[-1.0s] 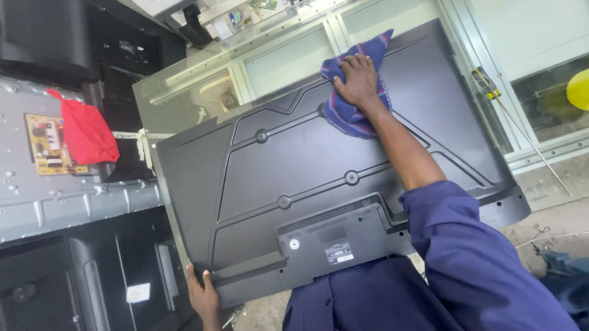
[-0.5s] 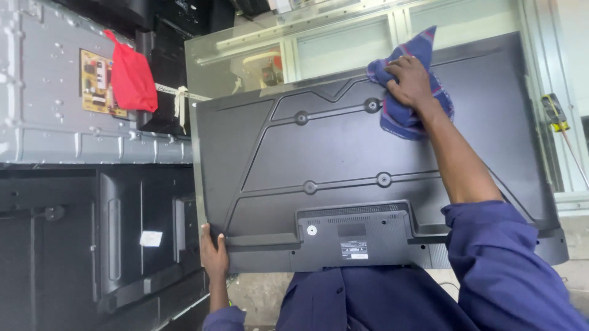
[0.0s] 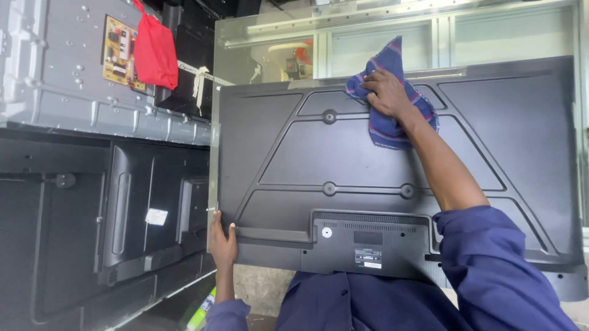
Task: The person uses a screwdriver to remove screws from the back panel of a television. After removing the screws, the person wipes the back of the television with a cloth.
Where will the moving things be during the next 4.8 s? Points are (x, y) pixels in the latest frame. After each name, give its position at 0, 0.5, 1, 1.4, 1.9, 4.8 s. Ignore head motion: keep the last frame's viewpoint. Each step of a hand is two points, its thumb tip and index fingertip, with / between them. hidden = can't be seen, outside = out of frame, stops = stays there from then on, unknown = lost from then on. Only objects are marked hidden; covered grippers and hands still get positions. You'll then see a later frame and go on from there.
blue striped cloth: (391, 99) (338, 101) (313, 100) (370, 98) (434, 98) (568, 139)
right hand: (367, 93)/(360, 87) (314, 95)/(310, 89) (292, 95)/(289, 86) (352, 86)/(355, 89) (419, 80)/(421, 87) outside

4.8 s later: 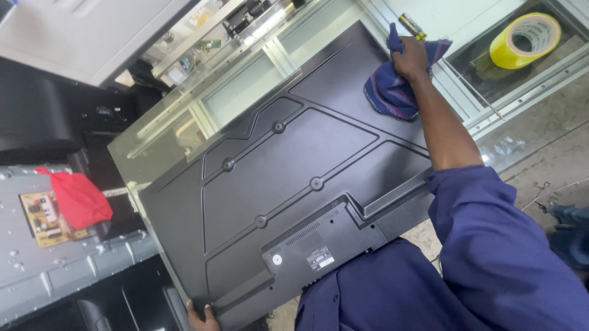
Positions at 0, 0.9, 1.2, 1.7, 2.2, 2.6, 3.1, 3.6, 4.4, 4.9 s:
blue striped cloth: (399, 81) (374, 193) (446, 151) (407, 190) (227, 301) (255, 289) (202, 313) (219, 324) (318, 217) (200, 286)
left hand: (207, 305)/(188, 299) (206, 304)/(188, 297) (205, 307)/(187, 301) (202, 304)/(185, 301) (181, 325)/(172, 317) (176, 329)/(169, 320) outside/(162, 329) (184, 320)/(180, 312) (194, 317)/(174, 314) (198, 285)/(187, 270)
right hand: (397, 55)/(394, 47) (377, 211)/(366, 216) (434, 170)/(432, 172) (396, 185)/(388, 182) (224, 311)/(216, 308) (255, 290)/(252, 284) (201, 329)/(197, 326) (225, 304)/(215, 311) (311, 229)/(309, 219) (219, 307)/(214, 284)

